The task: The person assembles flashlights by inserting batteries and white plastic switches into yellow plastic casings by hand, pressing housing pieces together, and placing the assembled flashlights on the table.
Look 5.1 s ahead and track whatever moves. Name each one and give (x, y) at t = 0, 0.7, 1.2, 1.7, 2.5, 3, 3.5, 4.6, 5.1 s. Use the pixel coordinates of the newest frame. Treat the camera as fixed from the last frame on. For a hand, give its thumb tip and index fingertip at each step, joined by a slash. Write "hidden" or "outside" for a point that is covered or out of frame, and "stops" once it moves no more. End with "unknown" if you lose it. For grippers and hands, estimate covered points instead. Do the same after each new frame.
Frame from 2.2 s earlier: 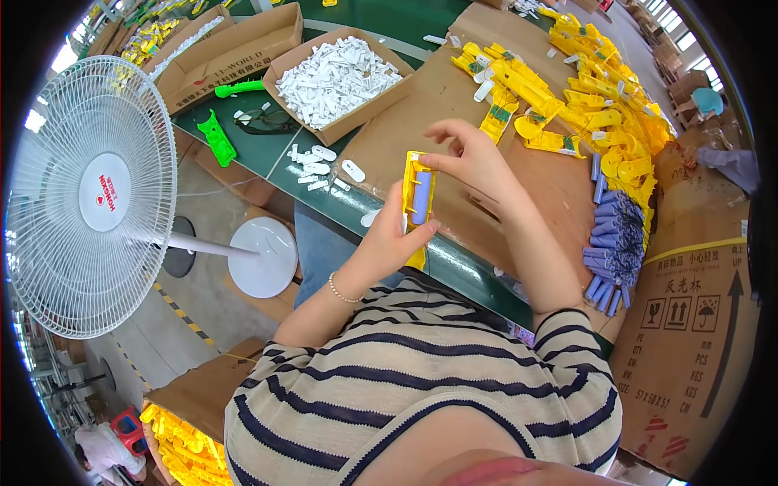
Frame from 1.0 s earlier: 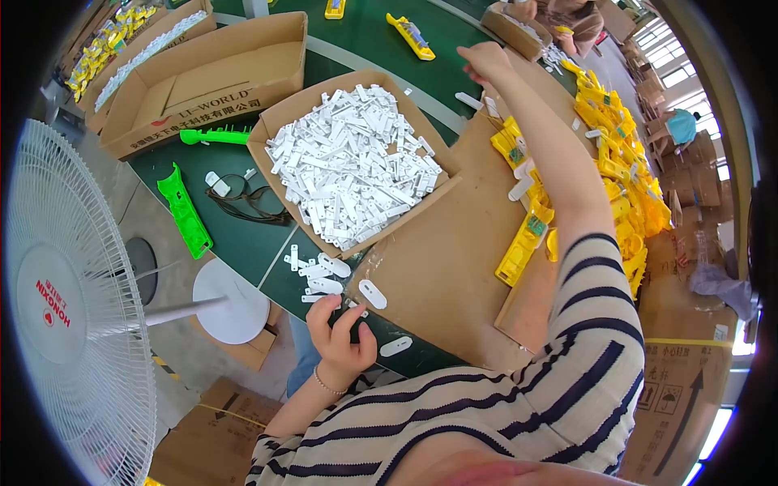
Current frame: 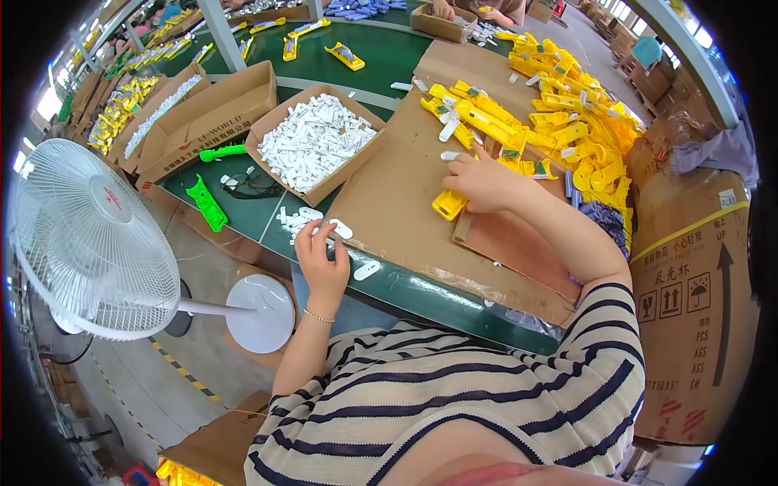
yellow flashlight casing: (457, 197) (393, 238) (386, 239) (442, 251) (456, 261) (438, 292) (439, 310) (431, 248) (420, 241)
left hand: (338, 245)/(332, 226) (372, 247)/(408, 195) (378, 220)/(399, 208) (436, 260)/(446, 234) (448, 284)/(450, 244) (444, 291)/(446, 244) (449, 307)/(442, 257) (429, 282)/(425, 239) (425, 265)/(421, 234)
right hand: (470, 202)/(447, 186) (422, 323)/(406, 252) (483, 306)/(460, 289) (474, 277)/(471, 299) (465, 264)/(478, 228) (457, 293)/(450, 244) (461, 297)/(441, 257) (443, 267)/(441, 255) (433, 282)/(440, 281)

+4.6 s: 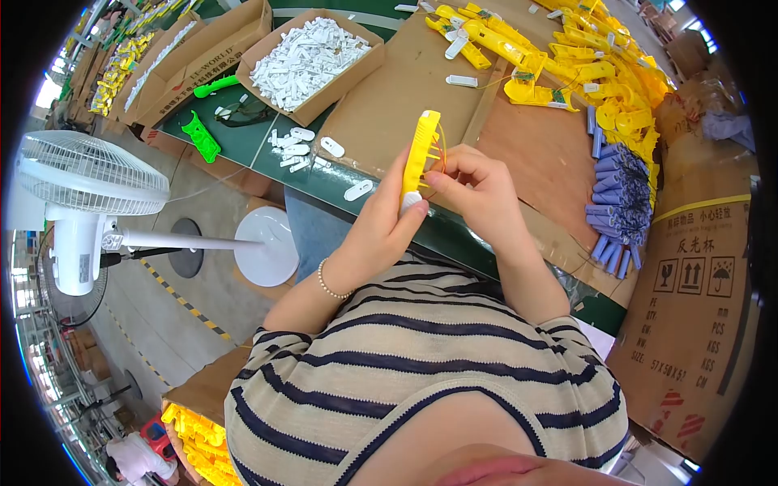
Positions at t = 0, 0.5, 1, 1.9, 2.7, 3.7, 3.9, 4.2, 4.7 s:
yellow flashlight casing: (419, 160) (402, 154) (397, 168) (432, 156) (413, 152) (336, 169) (360, 160) (393, 158) (400, 163)
purple cylindrical battery: hidden hidden hidden (444, 165) (422, 162) (336, 160) (361, 151) (397, 149) (403, 150)
small white plastic switch: hidden hidden hidden hidden hidden (303, 49) (328, 69) (366, 92) (401, 99)
left hand: (416, 200)/(414, 151) (414, 181)/(411, 146) (421, 186)/(427, 157) (447, 193)/(434, 155) (400, 182)/(383, 144) (274, 168)/(280, 155) (299, 161)/(301, 145) (347, 164)/(347, 143) (378, 166)/(377, 147)
right hand: (432, 182)/(432, 170) (422, 201)/(430, 200) (599, 133)/(600, 135) (444, 165)/(451, 163) (393, 159)/(401, 151) (308, 54)/(298, 51) (328, 78)/(315, 67) (369, 97)/(356, 72) (411, 101)/(411, 97)

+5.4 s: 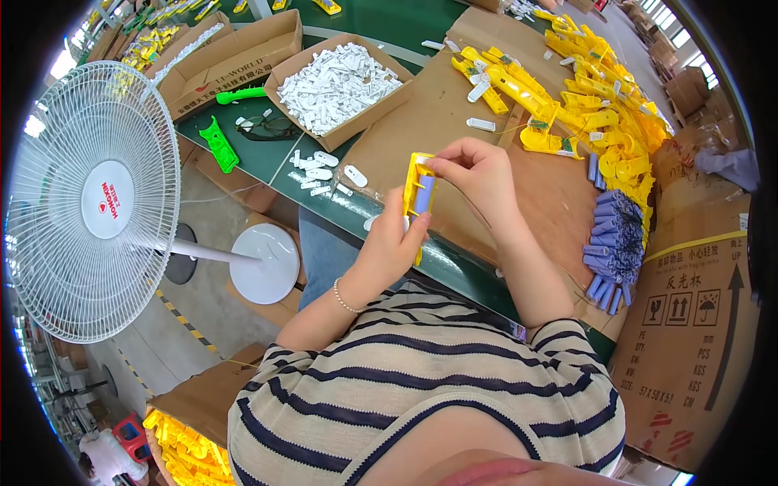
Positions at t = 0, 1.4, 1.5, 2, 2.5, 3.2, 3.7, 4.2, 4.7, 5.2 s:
yellow flashlight casing: (417, 200) (380, 6) stops
yellow flashlight casing: (520, 92) (520, 92) (520, 92) (540, 90) (537, 183) (408, 116) (438, 190) (459, 197) (470, 212) (475, 239)
purple cylindrical battery: (423, 194) (387, 5) (387, 5) (387, 5) (387, 5) hidden hidden hidden hidden hidden
left hand: (424, 216)/(418, 195) (356, 198)/(354, 174) (357, 196)/(356, 173) (362, 197)/(361, 177) (519, 222)/(534, 161) (408, 160)/(414, 119) (428, 198)/(450, 189) (461, 222)/(465, 199) (465, 234)/(471, 211) (474, 244)/(483, 237)
right hand: (434, 162)/(437, 157) (463, 41)/(463, 36) (489, 60)/(491, 49) (562, 116)/(565, 94) (576, 157)/(563, 138) (468, 264)/(466, 232) (525, 270)/(498, 240) (509, 216)/(497, 211) (532, 215)/(521, 212) (515, 213)/(527, 192)

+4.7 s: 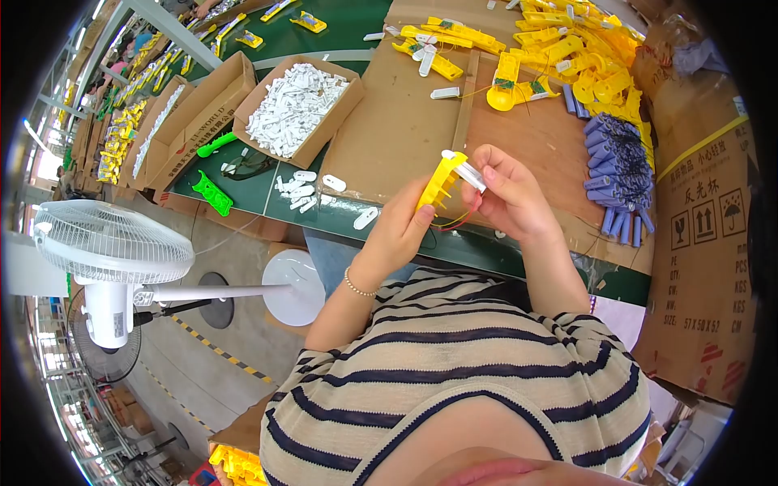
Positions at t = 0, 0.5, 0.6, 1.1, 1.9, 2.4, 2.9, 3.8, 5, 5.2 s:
yellow flashlight casing: (440, 182) (452, 208) (453, 211) (454, 191) (423, 181) (428, 184) (439, 186) (439, 178) (421, 169) (419, 170)
purple cylindrical battery: hidden hidden hidden hidden hidden hidden hidden (457, 168) (467, 196) (462, 197)
left hand: (432, 205)/(435, 182) (444, 213)/(458, 204) (445, 212)/(457, 199) (451, 212)/(444, 178) (418, 190)/(425, 175) (441, 203)/(439, 177) (447, 201)/(455, 180) (445, 204)/(445, 171) (426, 193)/(423, 160) (424, 196)/(418, 161)
right hand: (486, 165)/(478, 166) (475, 169)/(478, 144) (471, 178)/(468, 153) (455, 198)/(457, 156) (439, 206)/(445, 202) (450, 222)/(459, 222) (610, 191)/(613, 173) (460, 175)/(460, 147) (441, 201)/(444, 196) (436, 204)/(439, 204)

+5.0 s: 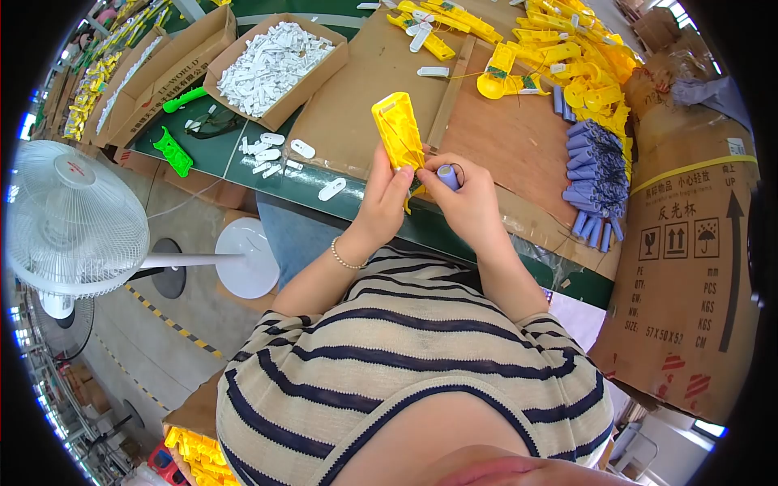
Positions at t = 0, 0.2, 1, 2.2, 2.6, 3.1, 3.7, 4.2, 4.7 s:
yellow flashlight casing: (401, 143) (398, 145) (418, 153) (343, 151) (269, 172) (261, 173) (265, 169) (314, 159) (316, 156)
purple cylindrical battery: (449, 177) (443, 177) (447, 160) (341, 149) (267, 168) (257, 164) (261, 160) (316, 151) (319, 149)
small white plastic switch: hidden hidden hidden hidden hidden (285, 59) (265, 87) (310, 122) (310, 119)
left hand: (406, 168)/(406, 134) (404, 171)/(401, 135) (421, 177)/(419, 144) (361, 176)/(356, 147) (283, 182)/(281, 160) (274, 177)/(273, 160) (281, 173)/(275, 154) (333, 171)/(319, 151) (337, 168)/(325, 149)
right hand: (421, 179)/(423, 174) (415, 182)/(416, 183) (442, 166)/(447, 136) (348, 159)/(341, 144) (301, 70)/(301, 69) (288, 63)/(288, 56) (274, 83)/(268, 82) (316, 121)/(324, 117) (319, 118)/(335, 107)

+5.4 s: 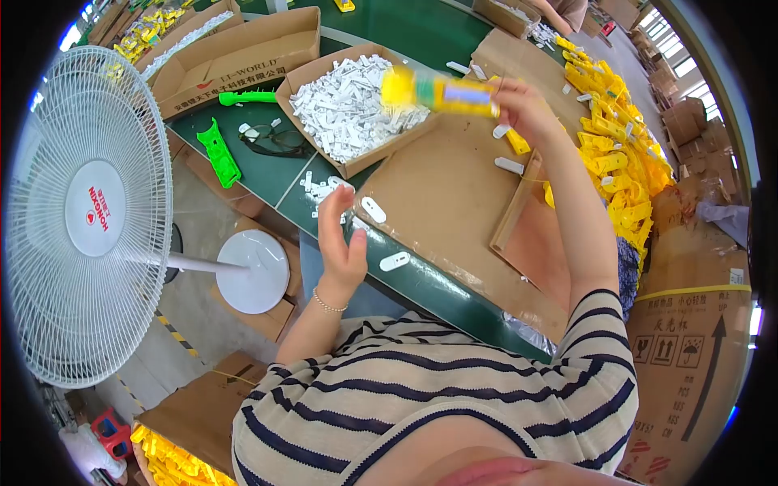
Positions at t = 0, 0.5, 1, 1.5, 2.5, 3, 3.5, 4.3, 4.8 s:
yellow flashlight casing: (440, 92) (413, 23) stops
yellow flashlight casing: hidden hidden (538, 112) (544, 117) (543, 201) (545, 201) (547, 238) (562, 210) (500, 181)
yellow flashlight casing: (504, 123) (504, 123) (504, 123) (504, 123) (505, 199) (486, 206) (498, 211) (502, 228) (505, 242)
purple cylindrical battery: (466, 95) (414, 23) stops
left hand: (370, 229)/(353, 188) (379, 213)/(368, 181) (378, 212)/(370, 183) (382, 214)/(378, 189) (457, 196)/(463, 162) (479, 167)/(481, 144) (515, 185)/(513, 170) (548, 211)/(567, 189) (490, 204)/(493, 167)
right hand: (489, 99)/(479, 94) (428, 42)/(435, 45) (503, 90)/(503, 77) (535, 149)/(527, 144) (556, 194)/(533, 170) (563, 211)/(556, 185) (572, 234)/(565, 214) (543, 288)/(517, 230) (528, 311)/(539, 276)

